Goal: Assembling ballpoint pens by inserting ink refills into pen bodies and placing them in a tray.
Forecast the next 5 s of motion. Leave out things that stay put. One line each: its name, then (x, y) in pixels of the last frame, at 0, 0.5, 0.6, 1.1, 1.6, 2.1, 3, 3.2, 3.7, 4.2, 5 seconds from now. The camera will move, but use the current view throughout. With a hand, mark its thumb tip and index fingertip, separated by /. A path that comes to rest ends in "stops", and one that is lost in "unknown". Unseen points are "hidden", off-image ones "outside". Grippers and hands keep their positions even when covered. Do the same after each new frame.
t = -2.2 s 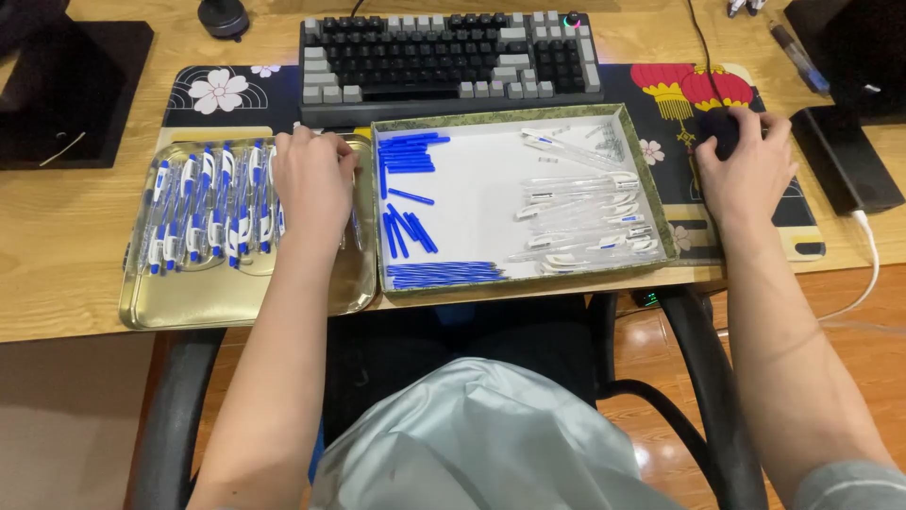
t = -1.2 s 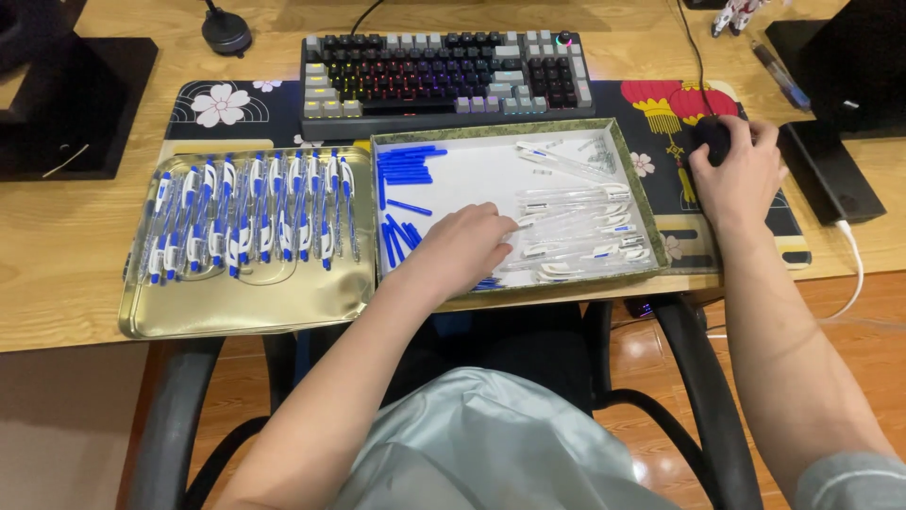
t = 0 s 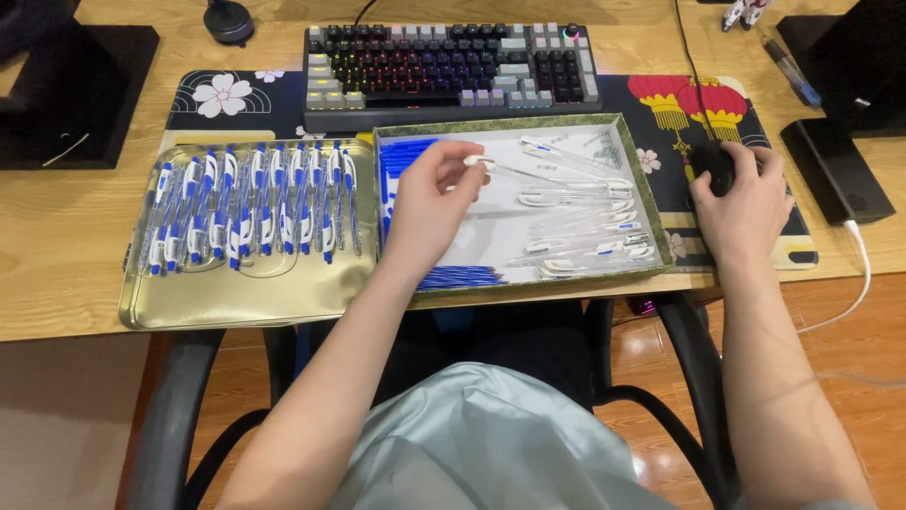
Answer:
black computer mouse: (713, 171) (716, 171) (721, 169) (734, 169) (735, 150) (719, 153) (734, 165) stops
clear pen barrel with white clip: (529, 173) (468, 165) (419, 197) (383, 221) (394, 224) (397, 225) (417, 295) hidden hidden hidden hidden
left hand: (480, 167)/(483, 154) (398, 124)/(409, 133) (387, 121)/(396, 130) (371, 143)/(403, 151) (375, 152)/(415, 163) (393, 150)/(414, 163) (459, 225)/(476, 234) (459, 232)/(474, 241) (464, 242)/(484, 243) stops
right hand: (708, 176)/(723, 149) (709, 175)/(725, 147) (713, 174)/(733, 146) (725, 176)/(744, 151) (729, 152)/(743, 129) (713, 156)/(723, 127) (600, 154)/(598, 151) (599, 151)/(599, 152) (593, 151)/(593, 146) (603, 157)/(595, 147) (603, 155)/(592, 145)

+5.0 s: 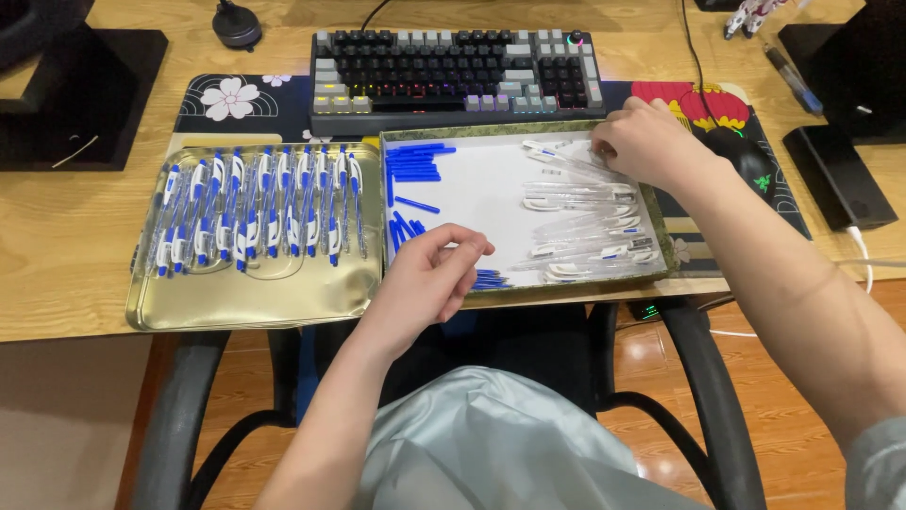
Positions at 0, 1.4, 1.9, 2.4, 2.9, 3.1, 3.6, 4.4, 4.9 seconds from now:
clear pen barrel with white clip: hidden (463, 280) (454, 267) (450, 266) (447, 264) (452, 269) (444, 265) (437, 265) (431, 262)
thin blue ink refill: hidden hidden hidden hidden hidden hidden hidden (522, 167) (536, 190)
left hand: (475, 244)/(493, 248) (494, 269)/(500, 263) (494, 250)/(498, 232) (490, 249)/(492, 233) (491, 246)/(498, 228) (499, 264)/(500, 242) (482, 245)/(489, 238) (479, 245)/(486, 234) (475, 233)/(480, 225)
right hand: (609, 160)/(599, 150) (602, 144)/(593, 136) (518, 222)/(505, 209) (507, 239)/(497, 227) (515, 236)/(504, 233) (506, 244)/(502, 240) (485, 281)/(484, 266) (505, 207)/(503, 189) (507, 211)/(494, 208)

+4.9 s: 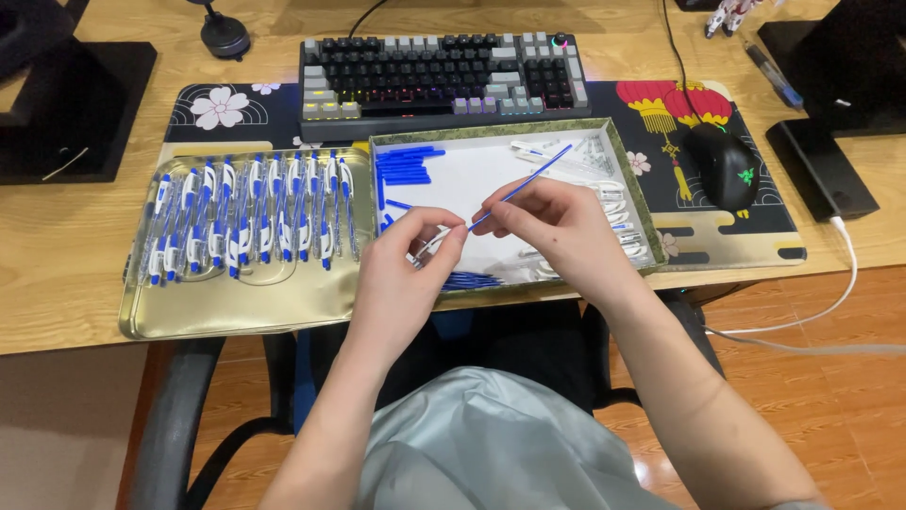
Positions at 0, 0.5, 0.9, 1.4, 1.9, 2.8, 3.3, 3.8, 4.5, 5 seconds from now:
clear pen barrel with white clip: (419, 261) (418, 262) (410, 255) (414, 261) (414, 263) (412, 263) (384, 237) (408, 256) (422, 258) (424, 258)
thin blue ink refill: (520, 187) (521, 186) (455, 201) (417, 258) (416, 261) (413, 261) hidden hidden hidden hidden
blue plastic pen plunger: hidden hidden hidden hidden hidden hidden (436, 202) (467, 210) (479, 211) (480, 219)
left hand: (462, 231)/(466, 223) (462, 232)/(464, 227) (446, 224)/(445, 217) (456, 235)/(454, 225) (454, 236)/(455, 230) (456, 237)/(454, 228) (414, 208)/(414, 208) (450, 229)/(453, 220) (458, 235)/(464, 228) (462, 238)/(467, 230)
right hand: (492, 209)/(480, 206) (501, 196)/(491, 199) (474, 215)/(457, 204) (460, 235)/(443, 193) (433, 200)/(429, 158) (428, 178)/(432, 171) (462, 220)/(453, 211) (494, 205)/(476, 197) (498, 198)/(483, 190) (488, 202)/(487, 213)

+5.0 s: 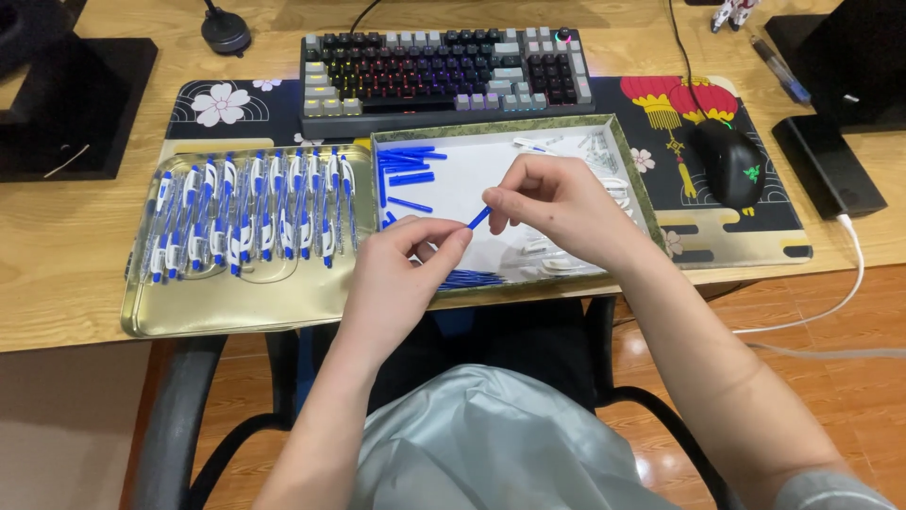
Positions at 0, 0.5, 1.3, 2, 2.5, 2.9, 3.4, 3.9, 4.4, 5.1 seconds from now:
clear pen barrel with white clip: (423, 256) (425, 258) (427, 259) (429, 260) (425, 260) (419, 262) (426, 295) (425, 293) (422, 294) (318, 208)
blue plastic pen plunger: (480, 217) (482, 221) (472, 229) hidden hidden hidden hidden (402, 236) (398, 234) (304, 145)
left hand: (462, 236)/(468, 228) (467, 237)/(474, 229) (470, 234)/(476, 231) (466, 230)/(473, 229) (463, 227)/(470, 231) (459, 222)/(469, 233) (415, 215)/(426, 243) (403, 214)/(406, 246) (398, 213)/(406, 244) (297, 170)/(334, 162)
right hand: (488, 200)/(487, 211) (487, 200)/(489, 217) (480, 219)/(468, 245) (483, 239)/(456, 215) (475, 246)/(451, 211) (474, 248)/(449, 204) (478, 253)/(453, 207) (473, 254)/(452, 212) (469, 259)/(446, 219) (475, 260)/(451, 229)

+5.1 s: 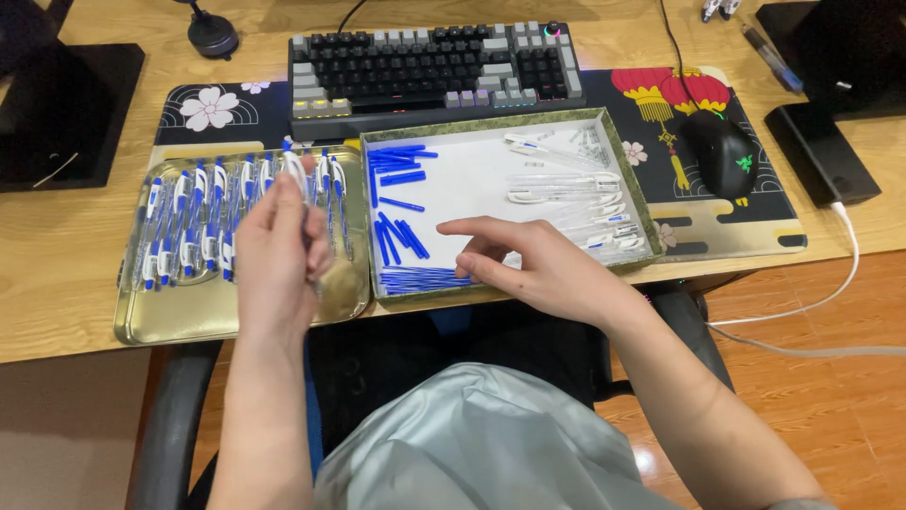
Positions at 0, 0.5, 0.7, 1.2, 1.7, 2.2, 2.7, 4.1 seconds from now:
clear pen barrel with white clip: (304, 213) (242, 202) (213, 208) hidden hidden hidden hidden hidden
clear pen barrel with white clip: (553, 154) (553, 154) (553, 154) (553, 154) (553, 154) (553, 154) (546, 156) (502, 164)
blue plastic pen plunger: (289, 150) (253, 157) (222, 165) hidden hidden hidden hidden hidden
left hand: (281, 175)/(320, 167) (239, 208)/(243, 176) (213, 211)/(217, 186) (181, 214)/(187, 204) (189, 203)/(187, 196) (234, 201)/(238, 196) (261, 202)/(266, 201) (391, 214)/(386, 185)
right hand: (462, 261)/(438, 231) (471, 259)/(445, 238) (473, 259)/(445, 239) (469, 258)/(447, 248) (488, 236)/(476, 223) (535, 222)/(532, 202) (555, 179)/(551, 159) (513, 170)/(495, 165)

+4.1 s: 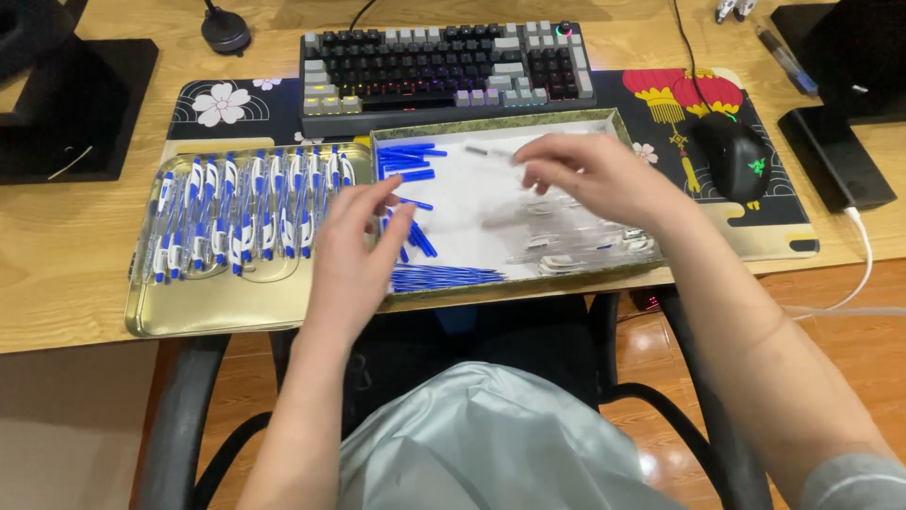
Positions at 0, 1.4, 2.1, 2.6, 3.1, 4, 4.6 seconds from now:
clear pen barrel with white clip: (521, 162) (442, 237) (436, 259) (430, 253) (430, 257) (416, 248) (404, 245)
small metal spring: hidden hidden (477, 198) (467, 217) (466, 224) hidden hidden
left hand: (406, 210)/(402, 181) (413, 202)/(426, 214) (474, 246)/(469, 229) (466, 236)/(448, 229) (473, 245)/(458, 235) (453, 230)/(444, 224) (446, 230)/(436, 217)
right hand: (529, 169)/(510, 164) (557, 143)/(561, 142) (485, 205)/(475, 198) (475, 211)/(469, 211) (473, 216)/(471, 218) (466, 275)/(467, 266) (470, 239)/(478, 235)

